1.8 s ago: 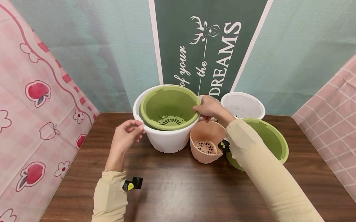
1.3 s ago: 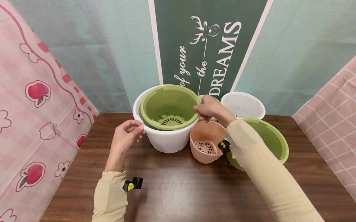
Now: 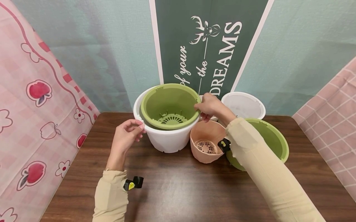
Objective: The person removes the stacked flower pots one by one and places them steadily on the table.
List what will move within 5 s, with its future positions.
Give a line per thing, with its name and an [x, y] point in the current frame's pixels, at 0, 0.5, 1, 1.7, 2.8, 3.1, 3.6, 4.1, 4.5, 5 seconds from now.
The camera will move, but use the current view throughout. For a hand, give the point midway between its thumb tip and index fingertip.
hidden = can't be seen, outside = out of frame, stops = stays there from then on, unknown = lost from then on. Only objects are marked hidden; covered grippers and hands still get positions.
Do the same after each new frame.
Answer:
right hand: [202, 112] [203, 111] [202, 111] [202, 110] [201, 106] [201, 106] [201, 105] [202, 103] stops

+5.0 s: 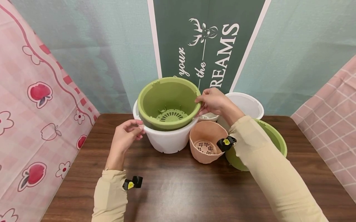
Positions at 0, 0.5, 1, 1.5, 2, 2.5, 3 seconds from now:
large green flower pot with label: [170, 104] [169, 102] [169, 100] [169, 97] [171, 93] [172, 90] [172, 85]
right hand: [200, 101] [200, 98] [200, 96] [200, 93] [204, 88] [206, 85] [208, 80]

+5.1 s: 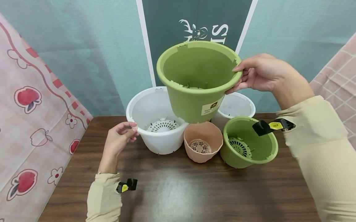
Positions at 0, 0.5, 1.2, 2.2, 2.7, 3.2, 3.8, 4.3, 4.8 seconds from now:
large green flower pot with label: [199, 81] [212, 79] [224, 79] [244, 84] [255, 86] [262, 88] [268, 89] [275, 88] hidden
right hand: [235, 70] [249, 70] [262, 71] [282, 78] [293, 80] [300, 82] [308, 83] [316, 81] unknown

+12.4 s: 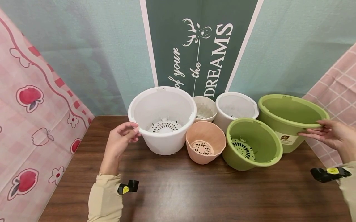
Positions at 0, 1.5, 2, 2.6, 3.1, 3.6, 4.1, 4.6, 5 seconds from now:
large green flower pot with label: [291, 121] [289, 118] [288, 116] [286, 114] [285, 113] stops
right hand: [324, 122] [321, 121] [319, 123] [317, 124] [314, 123] [312, 122] [312, 120] unknown

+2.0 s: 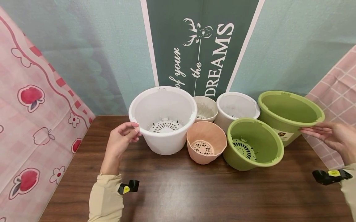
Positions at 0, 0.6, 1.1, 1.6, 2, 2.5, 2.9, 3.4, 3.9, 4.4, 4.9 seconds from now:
large green flower pot with label: [289, 117] [288, 115] [287, 113] stops
right hand: [321, 123] [319, 124] [316, 124] [314, 122] [314, 120] unknown

